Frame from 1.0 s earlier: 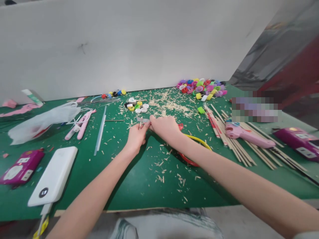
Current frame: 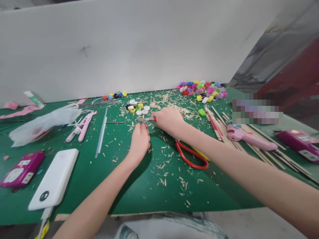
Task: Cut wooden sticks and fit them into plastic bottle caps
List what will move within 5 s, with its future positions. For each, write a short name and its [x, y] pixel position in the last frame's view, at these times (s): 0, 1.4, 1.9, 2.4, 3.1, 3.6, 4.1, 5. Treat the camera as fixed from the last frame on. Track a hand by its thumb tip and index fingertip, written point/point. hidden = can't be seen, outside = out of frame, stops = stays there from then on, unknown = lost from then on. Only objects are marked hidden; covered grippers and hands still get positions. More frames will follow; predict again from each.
red utility knife: [158, 119] [135, 111] [142, 109] [147, 113] [171, 105] [160, 119] [151, 119] [142, 125]
short wooden stick: [143, 122] [125, 124] [128, 117] [133, 120] [157, 126] [146, 123] [138, 127] [129, 132]
left hand: [144, 123]/[148, 127] [127, 122]/[130, 124] [130, 116]/[133, 117] [135, 120]/[137, 120] [162, 127]/[164, 137] [150, 122]/[151, 129] [142, 126]/[145, 132] [132, 134]/[135, 137]
right hand: [155, 117]/[156, 120] [131, 108]/[131, 111] [141, 109]/[140, 110] [146, 114]/[145, 115] [165, 100]/[164, 100] [158, 117]/[158, 119] [148, 112]/[150, 117] [138, 120]/[141, 123]

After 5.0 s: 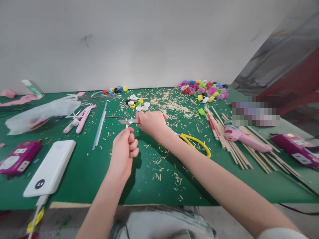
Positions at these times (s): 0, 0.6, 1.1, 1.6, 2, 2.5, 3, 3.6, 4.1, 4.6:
red utility knife: [141, 120] [145, 125] [152, 123] [144, 126] stops
short wooden stick: [127, 126] [130, 128] [121, 128] [128, 133] [134, 139] [130, 137] [115, 136] [129, 136] [134, 140] [136, 140]
left hand: [130, 128]/[133, 131] [132, 135]/[135, 139] [125, 131]/[128, 138] [126, 139]/[127, 141] [133, 144]/[133, 150] [126, 142]/[129, 149] [120, 144]/[117, 140] [121, 139]/[116, 141] [109, 147]/[108, 146] [107, 149]/[108, 148]
right hand: [137, 115]/[139, 119] [143, 118]/[146, 125] [147, 126]/[154, 136] [144, 124]/[146, 125] [134, 124]/[146, 143] [134, 125]/[138, 142] [137, 127]/[141, 141] [133, 141]/[134, 138] [148, 140]/[144, 143] [146, 139]/[144, 139]

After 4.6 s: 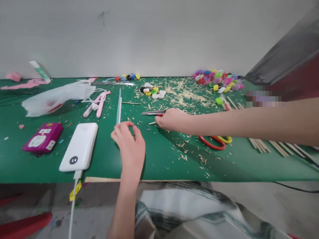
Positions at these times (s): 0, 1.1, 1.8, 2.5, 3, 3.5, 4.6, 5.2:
short wooden stick: [155, 123] [153, 121] [153, 113] [174, 112] [260, 80] [256, 77] stops
left hand: [133, 127]/[135, 127] [147, 127]/[147, 116] [146, 120]/[148, 124] [173, 112]/[169, 114] [183, 124]/[180, 125] [180, 136]/[180, 141] [176, 133]/[174, 140] [178, 135]/[175, 142]
right hand: [167, 121]/[163, 123] [160, 124]/[162, 125] [161, 112]/[158, 110] [171, 102]/[172, 111] [261, 74]/[256, 88] [261, 137]/[265, 140] [283, 137]/[270, 137] [266, 136]/[259, 139]

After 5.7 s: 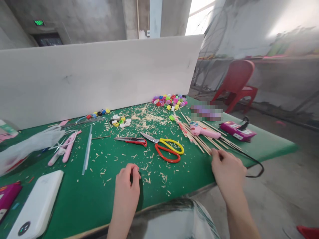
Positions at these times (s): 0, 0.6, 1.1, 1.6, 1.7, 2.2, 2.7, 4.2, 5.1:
long wooden stick: [202, 143] [140, 150] [107, 143] [107, 148] [107, 150] [111, 153] [112, 154] [119, 152] [118, 152]
left hand: [136, 167]/[138, 174] [137, 143]/[141, 143] [105, 131]/[108, 130] [109, 137]/[110, 136] [110, 138]/[112, 138] [116, 140]/[118, 137] [121, 134]/[120, 139] [128, 140]/[123, 147] [122, 134]/[125, 142]
right hand: [214, 151]/[211, 155] [161, 159]/[160, 167] [126, 144]/[129, 140] [130, 144]/[133, 141] [132, 142]/[133, 138] [130, 138]/[130, 135] [129, 138]/[130, 137] [131, 144]/[137, 143] [133, 140]/[136, 138]

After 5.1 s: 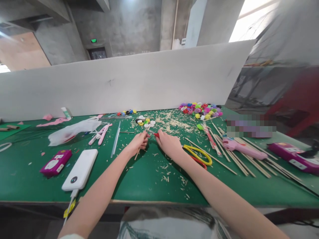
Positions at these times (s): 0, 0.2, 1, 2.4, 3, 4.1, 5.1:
red utility knife: [158, 135] [158, 136] [162, 136] [159, 113] [163, 126] [165, 126] [163, 123]
long wooden stick: [142, 144] [142, 144] [145, 148] [165, 156] [149, 143] stops
left hand: [148, 129]/[149, 137] [149, 131]/[149, 137] [151, 135]/[152, 139] [163, 134]/[161, 141] [151, 130]/[152, 135] stops
right hand: [157, 137]/[159, 136] [157, 138]/[158, 137] [160, 135]/[162, 136] [153, 114]/[152, 116] [159, 127]/[163, 127] [160, 126]/[160, 128] [157, 123]/[157, 125]

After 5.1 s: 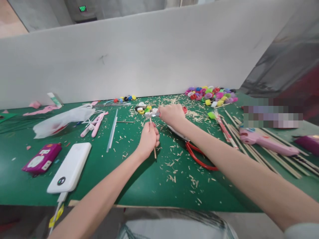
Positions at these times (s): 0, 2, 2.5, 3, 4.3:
red utility knife: [166, 112] [182, 107] [170, 118] [174, 106] [187, 111]
long wooden stick: [153, 136] [174, 152] [155, 139] [176, 150] [158, 125]
left hand: [151, 122]/[154, 126] [174, 135]/[175, 141] [157, 123]/[158, 127] [176, 133]/[176, 137] [159, 122]/[163, 127]
right hand: [159, 112]/[159, 114] [173, 106]/[171, 107] [167, 116]/[169, 120] [167, 104]/[165, 105] [184, 112]/[187, 113]

